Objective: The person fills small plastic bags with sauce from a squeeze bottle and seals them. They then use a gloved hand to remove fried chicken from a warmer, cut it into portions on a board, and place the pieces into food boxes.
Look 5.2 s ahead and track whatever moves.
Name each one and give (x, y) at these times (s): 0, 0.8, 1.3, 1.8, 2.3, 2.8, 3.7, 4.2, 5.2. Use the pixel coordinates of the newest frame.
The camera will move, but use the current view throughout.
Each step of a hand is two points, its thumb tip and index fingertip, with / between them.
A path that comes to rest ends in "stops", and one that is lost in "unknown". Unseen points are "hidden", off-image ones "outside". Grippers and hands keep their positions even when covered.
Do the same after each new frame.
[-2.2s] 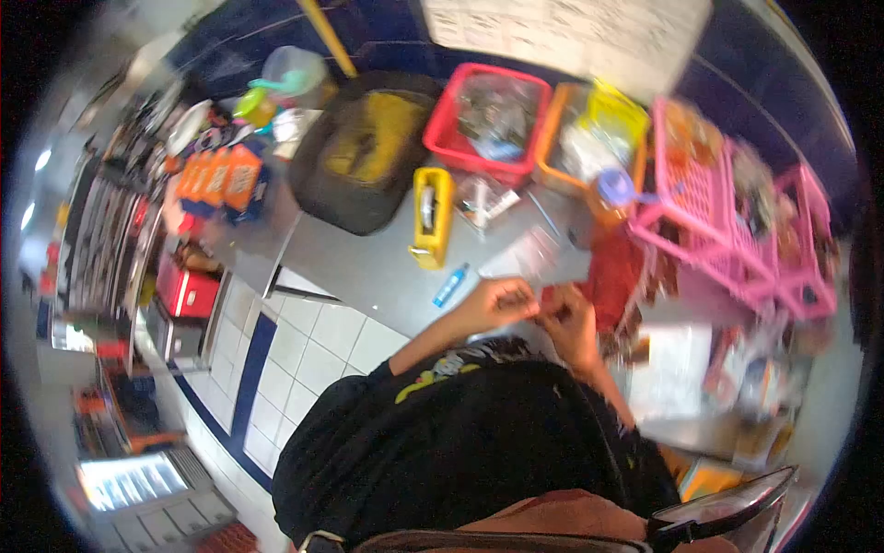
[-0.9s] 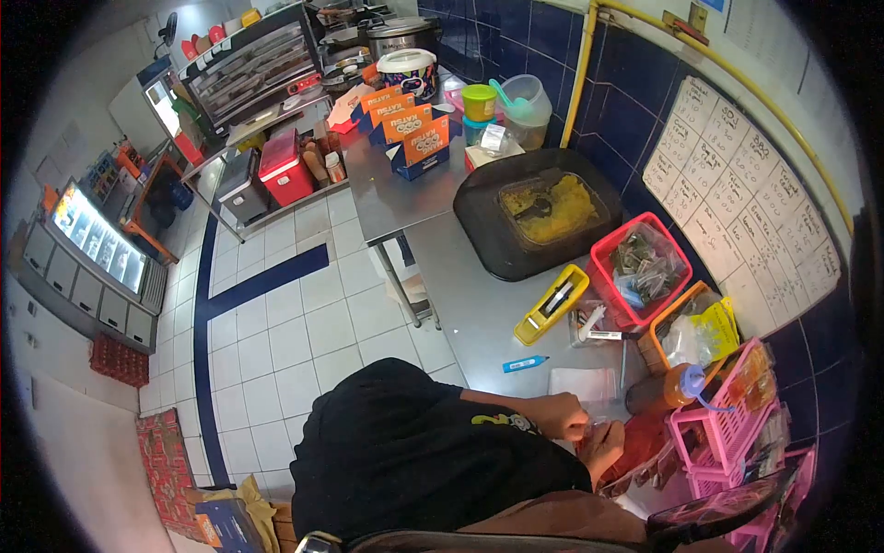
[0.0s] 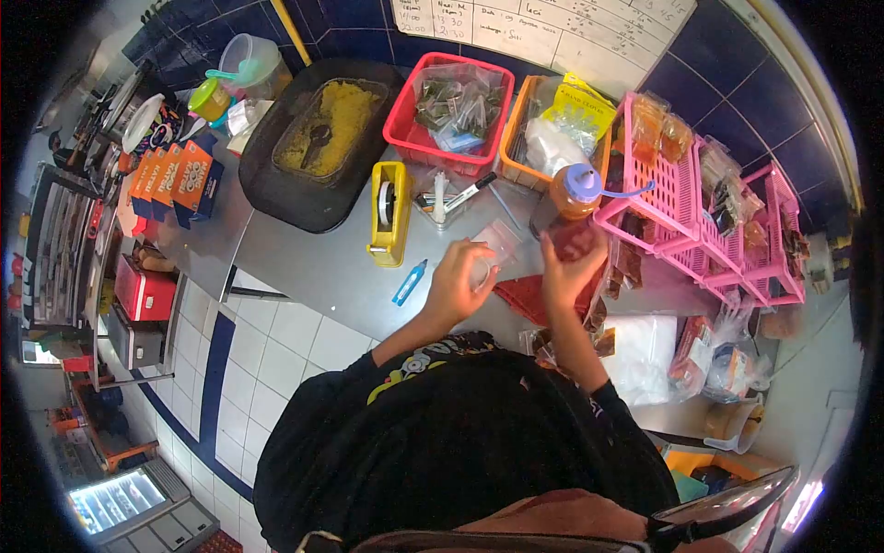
sauce squeeze bottle with purple cap: (566, 202) (571, 206) (591, 213) (581, 230) (566, 194) (568, 204) stops
small clear zip bag: (485, 263) (469, 254) (477, 272) (478, 270) (472, 251) (501, 290) (512, 316) (621, 297) hidden
stack of empty clear zip bags: (495, 245) (495, 245) (495, 245) (495, 245) (495, 245) (495, 245) (495, 245) (495, 245) (485, 273)
left hand: (494, 272)/(489, 255) (485, 266)/(477, 235) (494, 293)/(487, 263) (499, 290)/(492, 260) (461, 229)/(467, 212) (502, 285)/(506, 282) (511, 315)/(512, 310) (513, 296)/(510, 251) (458, 292)/(471, 263)
right hand: (544, 237)/(590, 226) (555, 226)/(537, 204) (573, 245)/(543, 229) (571, 247)/(559, 218) (542, 208)/(588, 187) (519, 285)/(521, 279) (524, 320)/(525, 319) (621, 292)/(628, 282) (513, 251)/(525, 258)

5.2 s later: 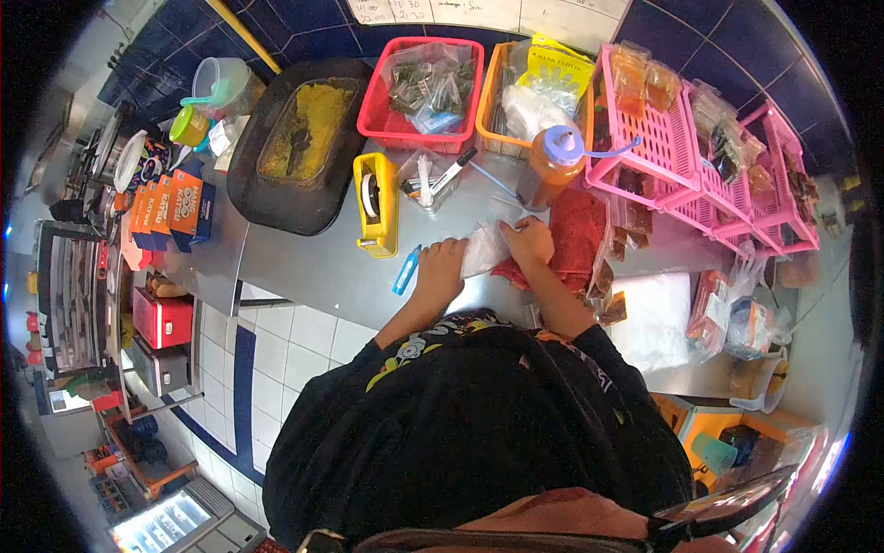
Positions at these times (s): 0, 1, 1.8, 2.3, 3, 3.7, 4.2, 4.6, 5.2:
sauce squeeze bottle with purple cap: (551, 167) (551, 167) (551, 167) (551, 167) (548, 162) (565, 184) (569, 185) (534, 211) (555, 171)
small clear zip bag: (495, 239) (498, 255) (500, 281) (498, 255) (485, 237) (471, 254) (472, 263) (470, 256) (464, 226)
left hand: (455, 273)/(464, 242) (497, 281)/(496, 282) (502, 292)/(489, 300) (494, 272)/(487, 262) (494, 237)/(481, 223) (488, 274)/(477, 251) (491, 281)/(481, 258) (487, 270)/(486, 252) (450, 212)/(460, 199)
right hand: (507, 224)/(521, 229) (512, 247)/(520, 238) (511, 269)/(521, 272) (511, 271)/(500, 253) (521, 180)/(568, 151) (557, 209)/(529, 197) (565, 212)/(529, 199) (530, 223)/(543, 181) (536, 191)/(588, 172)

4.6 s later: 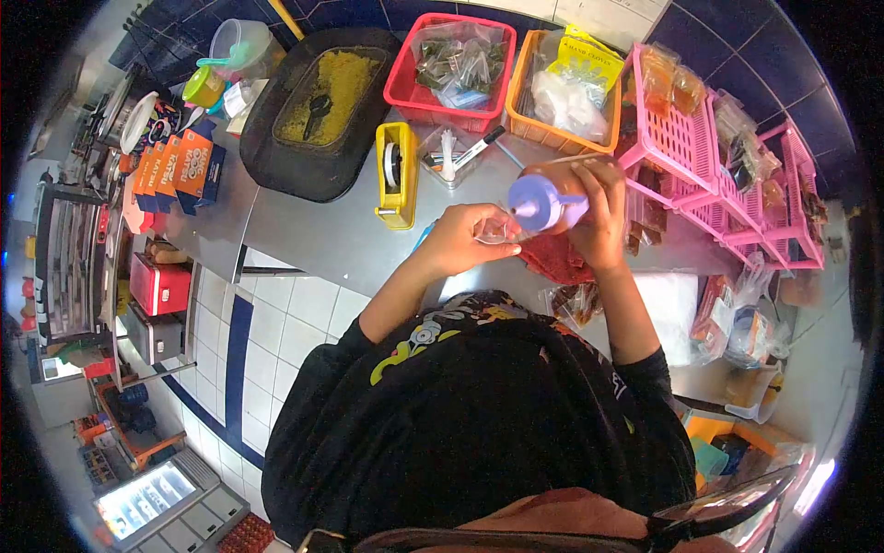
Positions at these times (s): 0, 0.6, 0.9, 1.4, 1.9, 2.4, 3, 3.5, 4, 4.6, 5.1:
sauce squeeze bottle with purple cap: (566, 192) (583, 158) stops
small clear zip bag: (497, 231) (493, 200) (522, 221) (511, 236) (521, 252) (659, 249) hidden hidden hidden hidden hidden
small clear zip bag: hidden hidden hidden hidden hidden hidden (510, 227) (517, 231) (520, 251) (519, 259) (526, 263)
stack of empty clear zip bags: (479, 230) (479, 230) (479, 230) (479, 230) (479, 230) (502, 230) (490, 240) (485, 231) stops
left hand: (515, 246)/(513, 228) (481, 185)/(490, 173) (520, 224)/(531, 212) (503, 240)/(508, 236) (518, 264)/(520, 262) (515, 248)/(499, 201) (507, 249)/(498, 210) (521, 251)/(509, 220) (515, 266)/(516, 264) (519, 262)/(511, 269) (527, 261)/(525, 275)
right hand: (559, 204)/(579, 163) (562, 175)/(615, 162) (542, 225)/(541, 219) (535, 236)/(535, 240) (530, 258)/(533, 261) (660, 252)/(668, 244) (523, 226)/(527, 223) (537, 238)/(545, 238) (518, 273)/(527, 268) (526, 255)/(534, 263) (535, 267)/(537, 268)

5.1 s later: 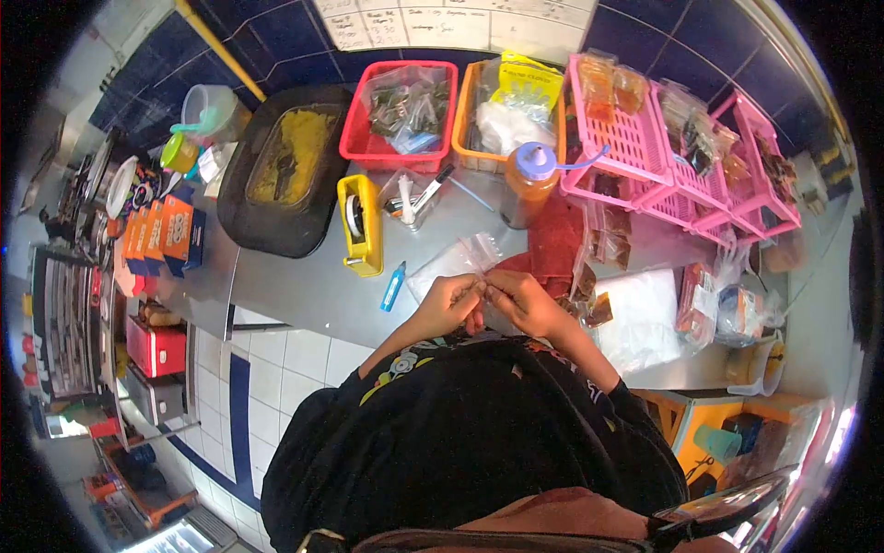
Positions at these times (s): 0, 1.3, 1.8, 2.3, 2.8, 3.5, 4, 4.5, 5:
small clear zip bag: (482, 290) (464, 245) (431, 245) (449, 265) (440, 261) (466, 255) (503, 281) (496, 289) (494, 308)
left hand: (482, 289)/(484, 302) (469, 244)/(458, 219) (456, 257)/(440, 227) (464, 279)/(459, 255) (461, 281)/(456, 251) (451, 237)/(457, 226) (486, 278)/(495, 278) (483, 289)/(488, 285) (490, 307)/(493, 305)
right hand: (489, 293)/(493, 293) (504, 192)/(543, 163) (515, 205)/(489, 180) (524, 217)/(489, 204) (527, 212)/(501, 185) (504, 197)/(550, 172) (522, 275)/(520, 280) (508, 287)/(506, 290) (506, 306)/(506, 309)

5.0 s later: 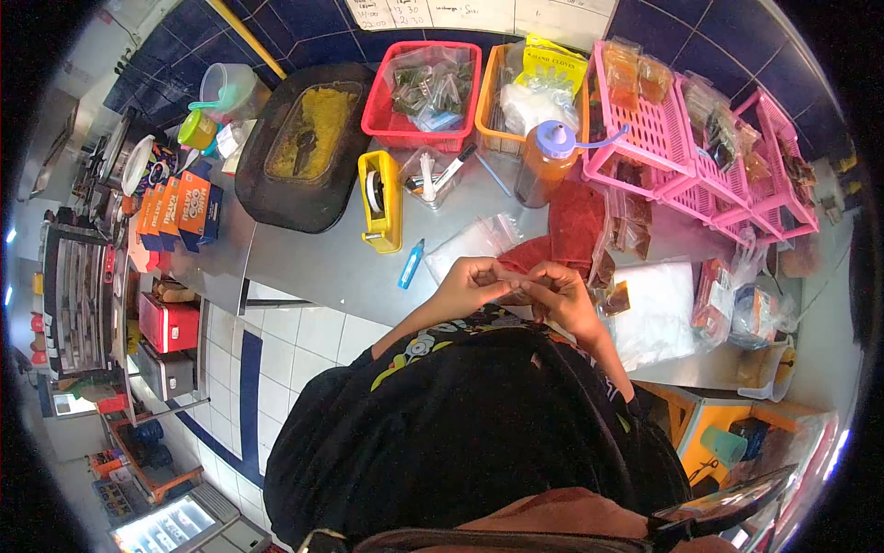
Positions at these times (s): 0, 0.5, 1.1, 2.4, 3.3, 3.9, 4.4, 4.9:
sauce squeeze bottle with purple cap: (546, 163) (546, 163) (546, 163) (546, 163) (546, 163) (543, 159) (524, 161) (548, 157)
small clear zip bag: (514, 288) (617, 235) hidden hidden hidden hidden hidden hidden
small clear zip bag: hidden hidden (496, 234) (489, 278) (486, 262) (431, 234) (450, 243) (461, 249)
left hand: (510, 286)/(513, 285) (492, 269)/(503, 271) (496, 287)/(504, 282) (490, 282)/(489, 281) (478, 264)/(471, 250) (450, 240)/(433, 216) (460, 256)/(445, 209) (476, 274)/(465, 238)
right hand: (526, 286)/(526, 289) (611, 240)/(615, 230) (512, 227)/(518, 226) (492, 271)/(492, 274) (486, 264)/(483, 245) (519, 173)/(567, 146) (530, 171)/(514, 138) (553, 187)/(516, 172)

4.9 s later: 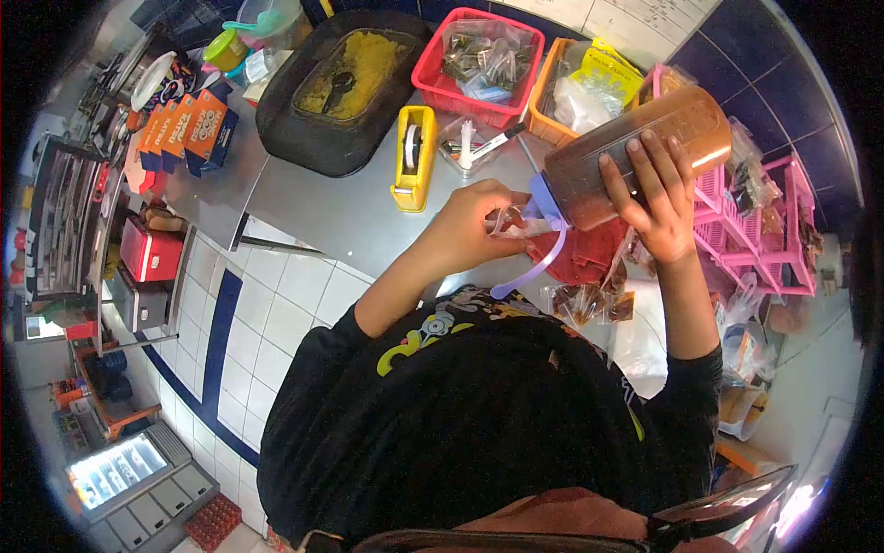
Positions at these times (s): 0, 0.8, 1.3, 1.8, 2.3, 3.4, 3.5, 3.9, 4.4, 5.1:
sauce squeeze bottle with purple cap: (633, 158) (593, 180) (588, 156) stops
small clear zip bag: (514, 223) (516, 209) (520, 206) (547, 257) (552, 268) hidden hidden hidden hidden hidden
small clear zip bag: hidden hidden hidden hidden hidden hidden (544, 203) (557, 225) (552, 247) (547, 252)
stack of empty clear zip bags: (494, 224) (494, 224) (494, 224) (494, 224) (494, 224) (522, 219) (521, 221) (531, 215) (519, 211) (519, 211)
left hand: (525, 251)/(519, 213) (534, 230)/(536, 198) (510, 179)/(519, 173) (545, 253)/(550, 254) (543, 263)/(546, 263) (529, 184)/(535, 170) (537, 186)/(546, 176) (544, 221)/(564, 200) (559, 249)/(558, 235) (548, 256)/(534, 260)
right hand: (624, 186)/(603, 162) (592, 192)/(610, 151) (559, 169)/(604, 153) (567, 257)/(563, 257) (565, 270)/(562, 271) (612, 259)/(618, 242) (597, 246)/(606, 226) (564, 241)/(564, 239) (550, 250)/(561, 254) (554, 248)/(556, 248)

